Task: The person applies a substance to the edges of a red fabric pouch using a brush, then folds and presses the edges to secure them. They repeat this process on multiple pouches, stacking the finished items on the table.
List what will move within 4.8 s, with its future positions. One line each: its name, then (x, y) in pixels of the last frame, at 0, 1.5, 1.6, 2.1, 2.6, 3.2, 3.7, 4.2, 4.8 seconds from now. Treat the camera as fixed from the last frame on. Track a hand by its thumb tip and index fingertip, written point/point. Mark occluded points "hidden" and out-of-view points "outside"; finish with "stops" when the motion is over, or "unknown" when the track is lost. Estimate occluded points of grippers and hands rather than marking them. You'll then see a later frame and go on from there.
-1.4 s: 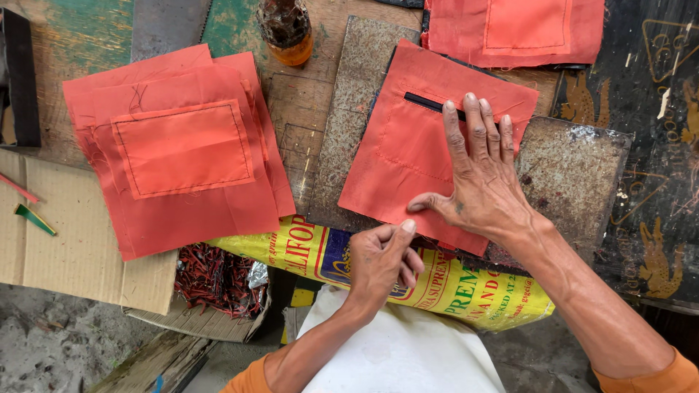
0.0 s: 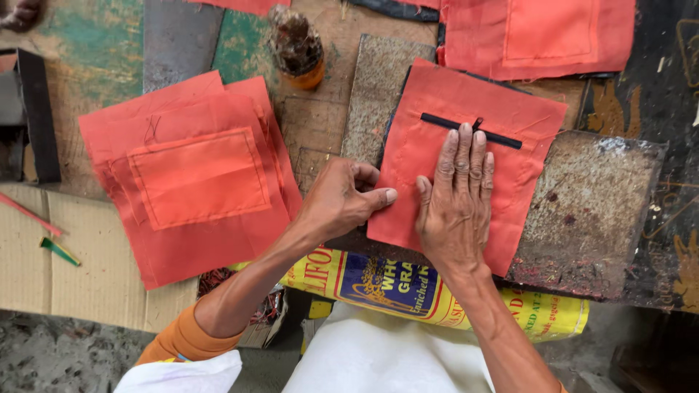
left hand: (394, 191)/(384, 192) (381, 209)/(369, 226) (375, 212)/(370, 229) (372, 212)/(366, 231) (372, 212)/(365, 232) (363, 221)/(356, 239) (364, 223)/(356, 241) (362, 222)/(367, 205) (482, 172)/(491, 89)
right hand: (424, 174)/(459, 133) (396, 166)/(404, 115) (395, 165)/(405, 113) (396, 159)/(407, 109) (392, 158)/(404, 112) (374, 169)/(402, 113) (370, 176)/(394, 122) (336, 267)/(347, 215) (348, 290)/(344, 248)

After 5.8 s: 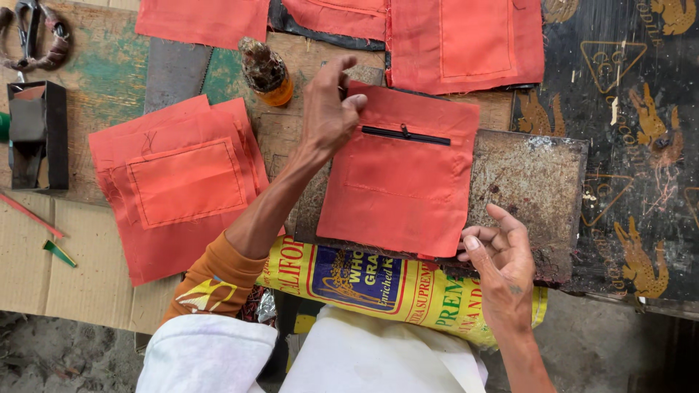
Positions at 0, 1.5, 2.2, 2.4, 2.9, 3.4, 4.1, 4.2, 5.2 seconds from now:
red zippered pouch panel with patchwork back: (400, 169) (385, 161) (387, 160) (386, 160) (384, 163) (384, 161) (383, 161) (382, 161) (390, 159)
left hand: (358, 97)/(349, 58) (413, 192)/(425, 155) (415, 193)/(431, 157) (413, 196)/(431, 162) (424, 205)/(441, 162) (431, 227)/(442, 162) (448, 215)/(452, 160) (444, 224)/(450, 170) (312, 158)/(283, 125)
right hand: (469, 238)/(488, 208) (467, 194)/(480, 166) (441, 188)/(474, 153) (441, 187)/(473, 151) (436, 229)/(473, 179) (439, 235)/(472, 183) (443, 237)/(471, 188) (444, 238)/(469, 187) (441, 114)/(473, 71)

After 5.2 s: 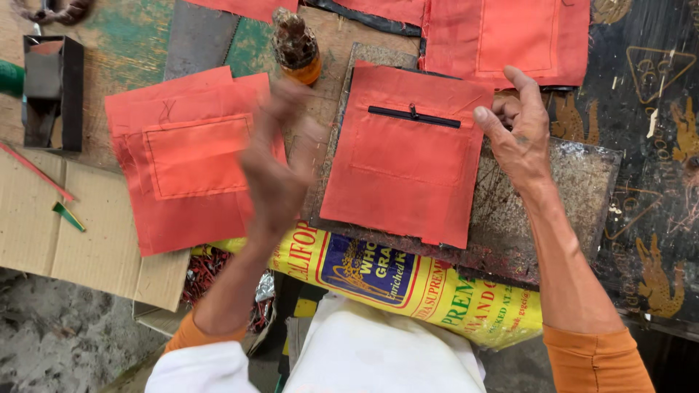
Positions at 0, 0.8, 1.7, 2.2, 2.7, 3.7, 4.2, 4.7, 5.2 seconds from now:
red zippered pouch panel with patchwork back: (408, 153) (411, 153) (411, 150) (414, 151) (420, 148) (414, 130) (473, 168) (470, 167) (462, 167)
crusted glass bottle of amber liquid: (296, 48) (472, 228) (457, 172) (403, 232) (359, 198) (310, 178) (374, 202) (419, 226) (317, 209)
left hand: (338, 147)/(312, 110) (480, 238)/(495, 197) (469, 214)/(468, 186) (418, 232)/(415, 197) (377, 208)/(366, 179) (345, 195)/(330, 166) (396, 216)/(385, 182) (427, 238)/(431, 196) (345, 222)/(324, 188)
right hand: (473, 112)/(510, 70) (479, 117)/(514, 78) (481, 116)/(513, 78) (484, 115)/(513, 78) (483, 112)/(510, 80) (482, 114)/(505, 82) (537, 128)/(563, 97) (465, 156)/(468, 124) (500, 136)/(535, 103)

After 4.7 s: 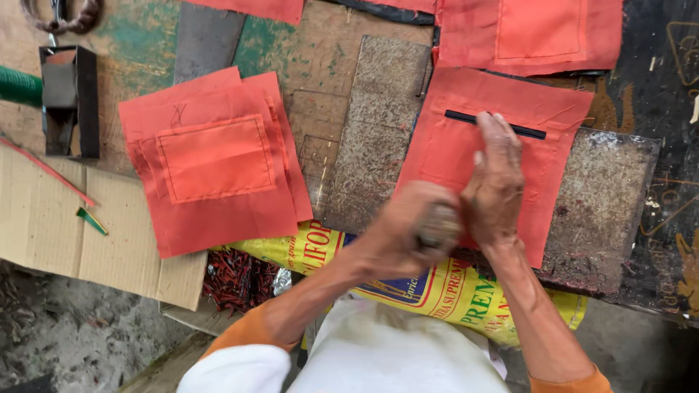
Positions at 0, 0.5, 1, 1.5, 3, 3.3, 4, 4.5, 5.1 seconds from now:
red zippered pouch panel with patchwork back: (491, 164) (483, 163) (442, 164) (443, 160) (423, 184) (423, 184) (419, 183) (417, 187) (424, 185)
crusted glass bottle of amber liquid: (437, 229) (329, 214) (347, 232) (354, 195) (343, 133) (361, 114) (422, 96) (466, 103) (449, 100)
left hand: (446, 242)/(450, 199) (359, 226)/(336, 192) (373, 238)/(359, 204) (383, 197)/(368, 158) (367, 147)/(346, 114) (374, 130)/(355, 94) (421, 108)/(409, 62) (469, 130)/(469, 80) (431, 201)/(431, 170)
right hand: (486, 152)/(488, 117) (525, 128)/(564, 91) (434, 129)/(452, 87) (413, 129)/(434, 78) (396, 162)/(392, 122) (397, 161)/(398, 121) (447, 154)/(466, 93) (471, 153)/(508, 96) (412, 127)/(447, 73)

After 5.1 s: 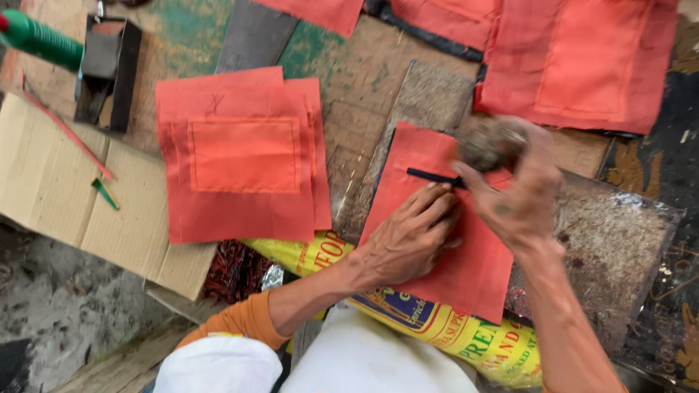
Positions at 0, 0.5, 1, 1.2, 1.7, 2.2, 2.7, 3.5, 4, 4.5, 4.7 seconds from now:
crusted glass bottle of amber liquid: (488, 146) (449, 136) (549, 162) (550, 176) (558, 194) (561, 217) (520, 307) (565, 214) (563, 200) (429, 138) (405, 135)
left hand: (449, 238)/(454, 208) (453, 243)/(456, 210) (470, 241)/(482, 198) (482, 240)/(495, 192) (480, 241)/(493, 192) (480, 241)/(493, 194) (479, 241)/(493, 194) (480, 240)/(494, 193) (474, 249)/(486, 220) (452, 257)/(468, 238) (454, 256)/(463, 244)
right hand: (445, 165)/(491, 120) (420, 155)/(460, 109) (518, 184)/(572, 146) (517, 187)/(576, 146) (522, 201)/(581, 164) (520, 240)/(580, 208) (490, 307)/(543, 274) (526, 227)/(590, 195) (524, 213)/(589, 188) (410, 160)/(445, 114) (389, 154)/(418, 106)

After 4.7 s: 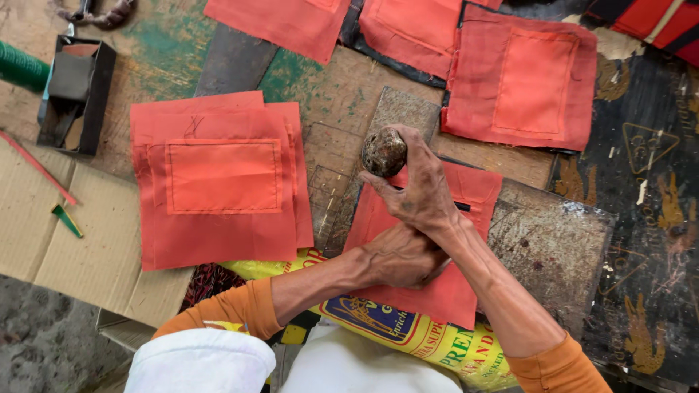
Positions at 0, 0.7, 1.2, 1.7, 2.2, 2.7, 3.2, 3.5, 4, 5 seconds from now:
red zippered pouch panel with patchwork back: (421, 238) (418, 238) (420, 243) (440, 245) (489, 218) (506, 236) (443, 261) (432, 259) stops
crusted glass bottle of amber liquid: (384, 153) (683, 180) (689, 189) stops
left hand: (431, 266)/(439, 253) (439, 210)/(458, 155) (446, 187)/(459, 164) (471, 197)/(489, 175) (509, 194)/(529, 187) (468, 229)/(515, 224) (441, 329)/(455, 313) (418, 348)/(434, 333) (413, 352)/(429, 336) (425, 339)/(436, 324)
right hand: (368, 171)/(394, 128) (640, 186)/outside (497, 231)/(509, 204) (532, 241)/(566, 206) (574, 238)/(635, 205) (544, 251)/(610, 235) (499, 306)/(567, 315) (476, 326)/(537, 333) (481, 318)/(542, 337) (485, 311)/(536, 319)

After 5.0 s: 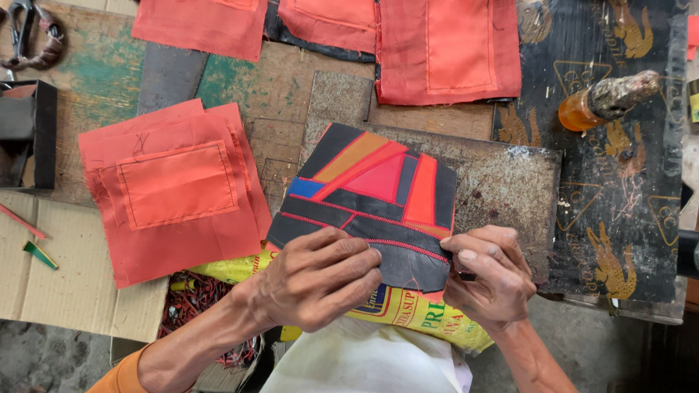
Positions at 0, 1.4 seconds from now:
red zippered pouch panel with patchwork back: (366, 207) outside
left hand: (368, 285)/(372, 267) (342, 174)/(328, 148)
right hand: (432, 254)/(469, 247) outside

